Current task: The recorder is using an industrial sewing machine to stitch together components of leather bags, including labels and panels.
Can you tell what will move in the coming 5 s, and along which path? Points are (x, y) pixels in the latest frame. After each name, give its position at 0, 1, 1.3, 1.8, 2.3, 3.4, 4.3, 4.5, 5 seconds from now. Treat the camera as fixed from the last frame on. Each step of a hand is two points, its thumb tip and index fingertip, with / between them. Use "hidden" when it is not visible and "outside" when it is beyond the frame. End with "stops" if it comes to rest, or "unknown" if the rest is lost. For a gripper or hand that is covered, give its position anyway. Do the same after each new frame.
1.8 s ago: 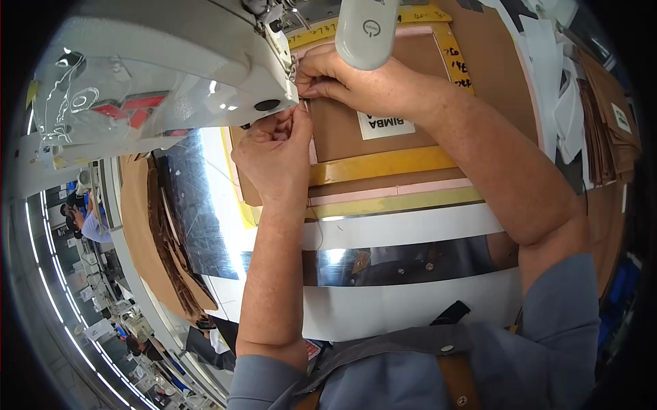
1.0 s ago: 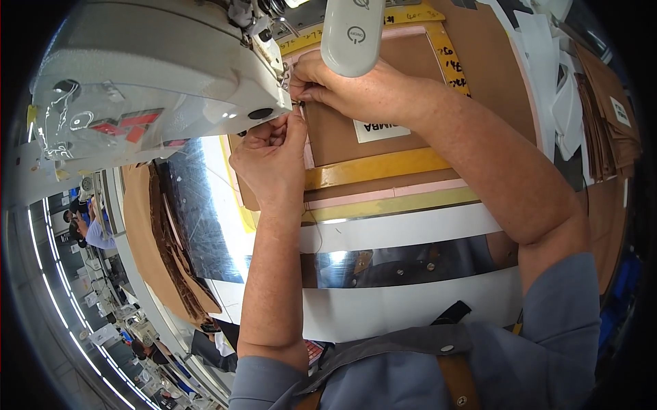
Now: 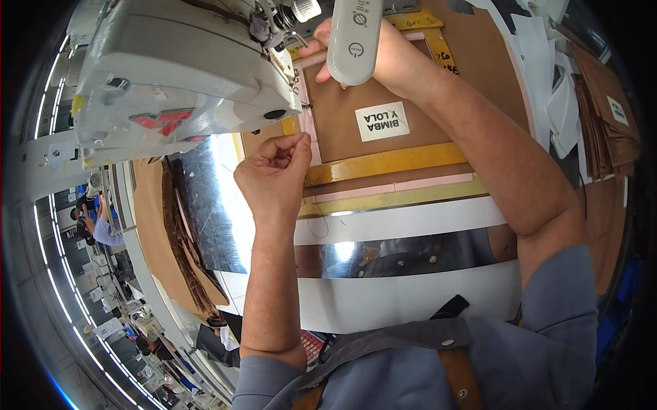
thin brown sewing thread: (307, 125) (437, 48) (428, 65) (316, 113) (320, 104) (318, 108) (323, 103) stops
left hand: (305, 140)/(301, 140) (356, 196)/(358, 195) (409, 189)/(396, 171) (309, 141)/(306, 133) (308, 135)/(305, 128) (316, 120)/(312, 109) (324, 132)/(323, 125) stops
right hand: (316, 36)/(312, 40) (563, 15)/(559, 11) (508, 48)/(495, 32) (320, 106)/(320, 91) (330, 99)/(325, 85) (327, 107)/(327, 94) (328, 103)/(333, 93) (327, 106)/(332, 93) (328, 100)/(337, 88)

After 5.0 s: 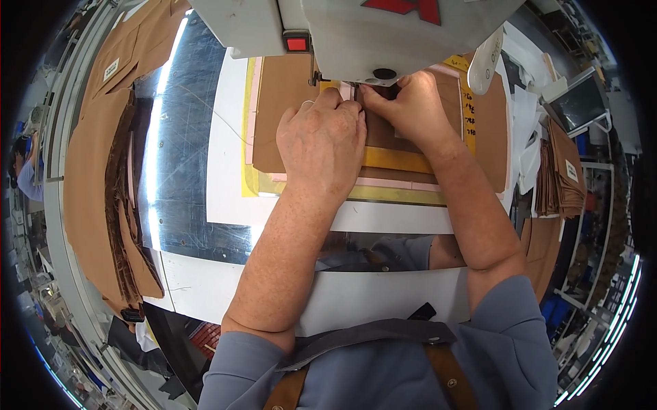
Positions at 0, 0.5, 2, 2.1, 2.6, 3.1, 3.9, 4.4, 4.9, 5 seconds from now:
thin brown sewing thread: (360, 90) (359, 90) (437, 97) (443, 107) (455, 135) (419, 153) (385, 135) (383, 121) (384, 136) (382, 128)
left hand: (355, 117)/(352, 112) (355, 116)/(352, 110) (358, 113)/(353, 108) (365, 118)/(359, 115) (454, 193)/(453, 161) (414, 187)/(407, 163) (383, 148)/(369, 135) (401, 168)/(375, 135) (376, 139)/(368, 143) (381, 133)/(373, 142)
right hand: (362, 90)/(370, 84) (362, 95)/(372, 89) (513, 162)/(514, 159) (545, 175)/(543, 174) (524, 183)/(511, 169) (517, 131)/(420, 124) (446, 128)/(391, 121) (456, 118)/(395, 115) (395, 140)/(394, 132) (391, 132)/(392, 129)

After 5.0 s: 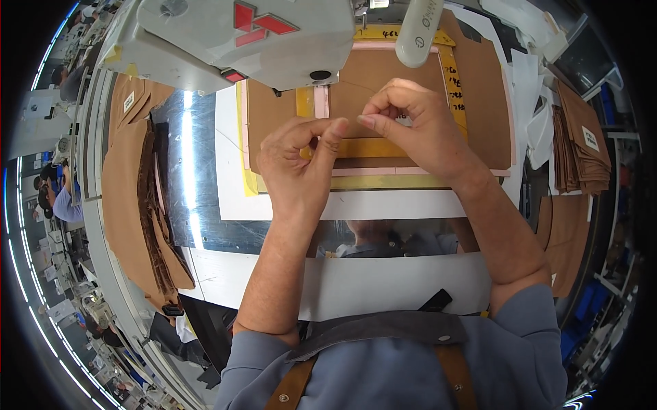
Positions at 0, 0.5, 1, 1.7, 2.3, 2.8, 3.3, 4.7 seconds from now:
thin brown sewing thread: (357, 119) (343, 85) (340, 82) (342, 84) (335, 83) stops
left hand: (348, 126)/(345, 134) (305, 393)/outside (303, 403)/outside (288, 271)/(347, 299) (225, 385)/(329, 386) (241, 406)/(298, 365) outside/(522, 384) (240, 165)/(240, 165)
right hand: (365, 122)/(368, 118) (341, 85)/(349, 89) (339, 76)/(346, 84) (340, 79)/(353, 87) (338, 81)/(346, 85) (340, 81)/(346, 82) (340, 77)/(349, 79) (338, 83)/(341, 80)

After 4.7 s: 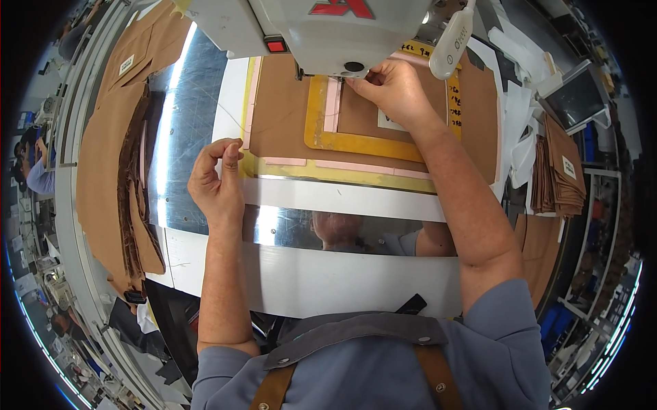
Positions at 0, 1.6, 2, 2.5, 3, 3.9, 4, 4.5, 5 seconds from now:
dark thread snips with cord: hidden hidden (501, 216) (502, 214) (472, 155) (367, 84) stops
thin brown sewing thread: (344, 81) (364, 87) (364, 87) (364, 87) (364, 87) hidden hidden hidden hidden
left hand: (238, 144)/(236, 145) (195, 147)/(210, 166) (166, 158)/(200, 184) (209, 139)/(210, 154) (211, 140)/(220, 167) (219, 150)/(207, 195) (214, 154)/(206, 198) (222, 152)/(211, 196) unknown
right hand: (348, 82)/(350, 80) (434, 146)/(435, 141) (489, 241)/(508, 228) (494, 219)/(508, 205) (481, 169)/(477, 155) (372, 88)/(377, 78) stops

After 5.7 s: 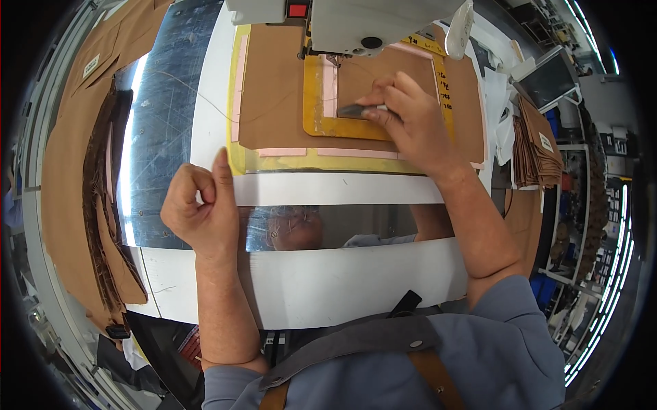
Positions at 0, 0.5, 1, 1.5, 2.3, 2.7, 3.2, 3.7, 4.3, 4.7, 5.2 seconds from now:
dark thread snips with cord: (361, 110) (421, 195) (510, 196) (516, 200) (516, 200) (516, 200) (516, 200) (516, 200) (516, 200) (516, 200) hidden
brown labeled bag panel in yellow template: (390, 100) (390, 100) (390, 100) (390, 100) (390, 100) (390, 100) (390, 100) (393, 75) (385, 63) stops
left hand: (221, 152)/(206, 199) (306, 211)/(294, 226) (124, 189)/(114, 207) (247, 125)/(232, 85) (279, 141)/(245, 91) (275, 140)/(243, 95) (252, 137)/(229, 99) (308, 134)/(280, 86) (309, 104)/(279, 72) (309, 105)/(273, 71) (309, 115)/(275, 76)
right hand: (367, 114)/(367, 104) (422, 206)/(421, 185) (507, 193)/(508, 187) (534, 138)/(546, 130) (522, 103)/(533, 106) (524, 96)/(536, 101) (525, 93)/(536, 98) (525, 95)/(536, 100) (526, 98)/(538, 103) (530, 99)/(542, 102) (419, 103)/(410, 81)

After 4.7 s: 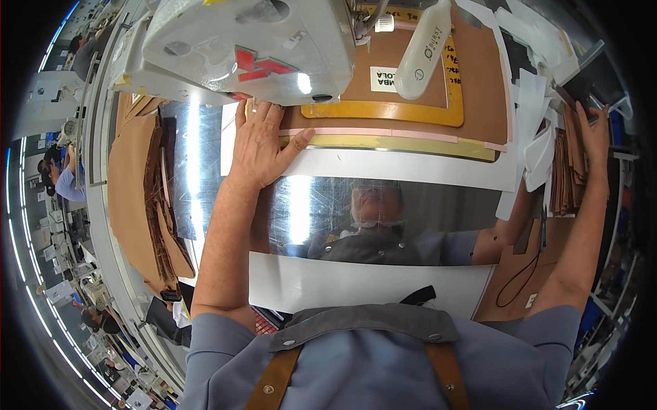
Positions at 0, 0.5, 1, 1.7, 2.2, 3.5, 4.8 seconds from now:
left hand: (315, 132)/(286, 99) (316, 141)/(288, 104) (310, 140)/(289, 106) (324, 137)/(326, 105) (330, 135)/(333, 105) (315, 139)/(303, 106) (315, 136)/(300, 104)
right hand: (580, 104)/(594, 108) (419, 126)/(410, 101) (358, 132)/(345, 103) (355, 133)/(342, 102) (356, 131)/(346, 97) (358, 123)/(344, 101) (360, 119)/(348, 99)

